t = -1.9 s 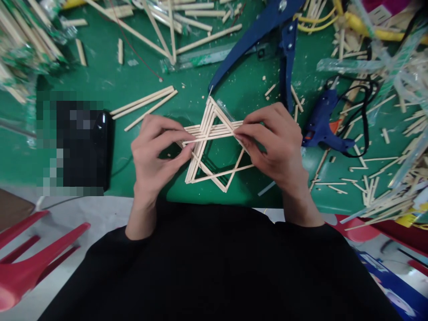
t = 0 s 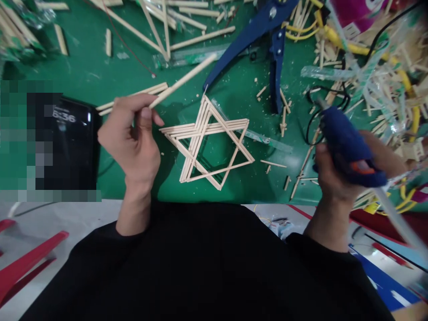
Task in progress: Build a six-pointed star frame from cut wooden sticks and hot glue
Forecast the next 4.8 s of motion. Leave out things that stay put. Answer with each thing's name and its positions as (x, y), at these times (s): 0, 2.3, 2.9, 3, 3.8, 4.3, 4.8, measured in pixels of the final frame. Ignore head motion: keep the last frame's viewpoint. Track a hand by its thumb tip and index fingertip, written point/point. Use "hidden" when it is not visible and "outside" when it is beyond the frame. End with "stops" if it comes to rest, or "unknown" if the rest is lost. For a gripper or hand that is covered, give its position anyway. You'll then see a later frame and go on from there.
blue hot glue gun: (348, 147) (284, 166) (261, 158) (262, 159) (258, 160) (271, 161) (287, 158)
wooden stick: (182, 81) (193, 94) stops
left hand: (143, 106)/(161, 97) (116, 104)/(152, 119) (189, 138)/(195, 136) (188, 137)/(195, 137) (185, 137)/(197, 136) (186, 139)/(201, 138) (190, 139)/(198, 136)
right hand: (307, 141)/(328, 153) (252, 167)/(270, 176) (239, 166)/(260, 172) (239, 164)/(260, 171) (237, 168)/(254, 172) (245, 169)/(265, 175) (259, 166)/(276, 176)

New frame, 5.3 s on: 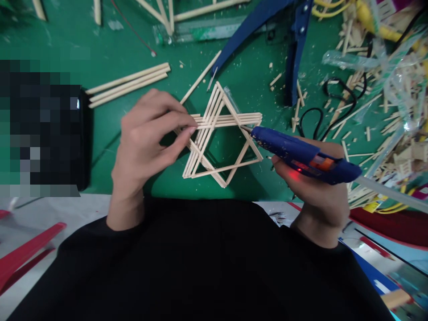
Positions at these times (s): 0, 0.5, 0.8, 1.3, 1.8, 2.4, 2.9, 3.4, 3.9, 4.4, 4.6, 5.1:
blue hot glue gun: (306, 156) (305, 155) (322, 145) (344, 131) (318, 124) (322, 123) stops
wooden stick: (201, 78) (201, 78) (201, 78) (201, 78) (201, 78) (160, 42) (237, 131) (229, 129) stops
left hand: (194, 130)/(205, 128) (193, 131)/(204, 128) (193, 129)/(201, 127) (151, 115)/(143, 94) (155, 105)/(150, 92) (143, 100)/(143, 96) (205, 135)/(213, 136) (196, 132)/(205, 130) (198, 132)/(202, 130) (198, 132)/(200, 132) (198, 131)/(200, 134) (199, 134)/(201, 126)

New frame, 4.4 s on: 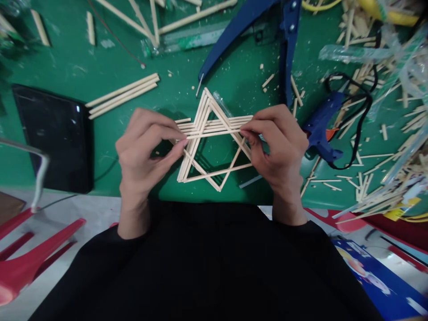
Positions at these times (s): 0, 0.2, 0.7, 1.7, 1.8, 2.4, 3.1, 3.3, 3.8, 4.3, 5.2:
wooden stick: (124, 101) (124, 101) (124, 101) (124, 101) (124, 101) (124, 101) (142, 93) (137, 93) (204, 198) (256, 172) (202, 171)
left hand: (186, 139)/(187, 139) (187, 138)/(187, 141) (188, 140)/(188, 134) (189, 138)/(188, 136) (189, 138)/(188, 136) (188, 137)/(188, 136) (142, 115)/(136, 106) (134, 118)/(134, 101) (189, 190)/(220, 190) (178, 153)/(174, 118) (182, 168)/(176, 160)
right hand: (246, 127)/(240, 134) (246, 127)/(239, 134) (246, 136)/(246, 118) (246, 130)/(242, 134) (247, 130)/(241, 134) (245, 132)/(241, 133) (271, 155)/(260, 151) (264, 169)/(257, 168) (212, 189)/(207, 185) (271, 182)/(260, 183) (232, 170)/(228, 168)

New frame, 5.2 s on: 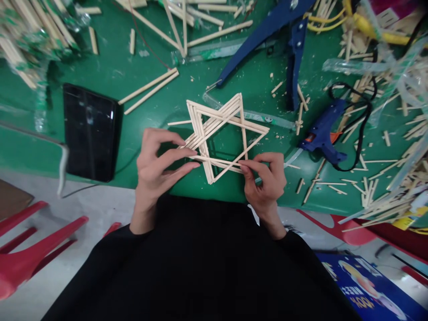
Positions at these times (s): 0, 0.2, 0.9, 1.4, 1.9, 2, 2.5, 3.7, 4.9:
blue pipe cutter: (288, 18) (288, 18) (288, 18) (288, 18) (288, 18) (288, 18) (288, 18) outside outside
wooden stick: (217, 161) (217, 163) (217, 163) (219, 164) (220, 163) (221, 163) (220, 164) (150, 78) (119, 49)
wooden stick: (152, 93) (152, 93) (152, 93) (152, 93) (152, 93) (152, 93) (152, 93) (159, 85) (127, 58)
wooden stick: (148, 86) (148, 86) (148, 86) (148, 86) (148, 86) (148, 86) (148, 86) (156, 82) (129, 58)
left hand: (198, 160)/(195, 151) (203, 160)/(199, 154) (201, 155)/(204, 152) (201, 154)/(204, 152) (199, 155)/(203, 154) (199, 156)/(203, 154) (198, 155)/(203, 153) (169, 98)/(153, 84) (164, 75)/(147, 62)
right hand: (243, 164)/(239, 163) (240, 165)/(238, 162) (241, 169)/(241, 169) (242, 169)/(242, 169) (243, 171)/(244, 167) (243, 171)/(244, 168) (244, 173)/(246, 167) outside outside

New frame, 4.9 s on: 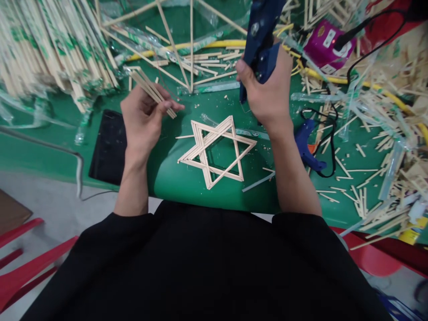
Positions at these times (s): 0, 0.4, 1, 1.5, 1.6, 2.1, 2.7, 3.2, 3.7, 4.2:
blue pipe cutter: (261, 36) (254, 28) (248, 93) hidden hidden hidden hidden (300, 71) (300, 65) (286, 71)
wooden stick: (151, 90) (162, 99) (149, 59) hidden hidden hidden hidden hidden hidden hidden
wooden stick: (154, 95) (164, 98) (151, 58) hidden hidden hidden hidden hidden hidden hidden
wooden stick: (156, 95) (149, 118) stops
left hand: (178, 104)/(167, 97) (165, 109)/(164, 114) (171, 96)/(185, 63) unknown
right hand: (233, 58)/(241, 59) (214, 68)/(220, 72) (252, 115)/(245, 87) (254, 114)/(288, 87) (259, 125)/(307, 88) (273, 173)/(260, 133) (316, 118)/(286, 45) (271, 109)/(287, 69) (281, 109)/(287, 83) (275, 111)/(276, 89)

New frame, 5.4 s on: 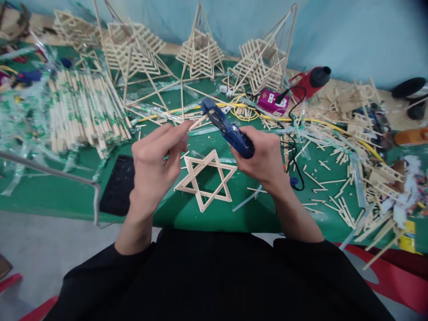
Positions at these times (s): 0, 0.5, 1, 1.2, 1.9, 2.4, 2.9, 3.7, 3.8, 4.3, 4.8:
blue pipe cutter: (229, 130) (228, 132) (228, 131) (228, 130) (227, 124) (224, 127) (222, 121) (221, 116) stops
wooden stick: (196, 125) (195, 126) (195, 126) (194, 125) (207, 119) (205, 118) (202, 111) (188, 113) (186, 115) (166, 150) (176, 163)
wooden stick: (197, 123) (196, 124) (196, 124) (196, 124) (208, 117) (206, 117) (202, 110) (189, 111) (187, 113) (163, 147) (176, 161)
left hand: (182, 138)/(206, 124) (182, 138)/(206, 124) (181, 138)/(204, 125) (181, 137)/(206, 125) (192, 132)/(202, 137) (187, 131)/(204, 127) (184, 124)/(199, 124) (181, 119)/(192, 121) (180, 120)/(191, 117) (163, 153)/(167, 149) (169, 164)/(168, 166)
right hand: (232, 146)/(232, 140) (232, 148)/(231, 142) (230, 146)/(231, 142) (231, 146)/(232, 144) (223, 137)/(232, 142) (227, 140)/(231, 142) (223, 136)/(229, 137) (221, 130)/(226, 135) (221, 129)/(227, 135) (215, 125)/(224, 125) (220, 126)/(228, 113)

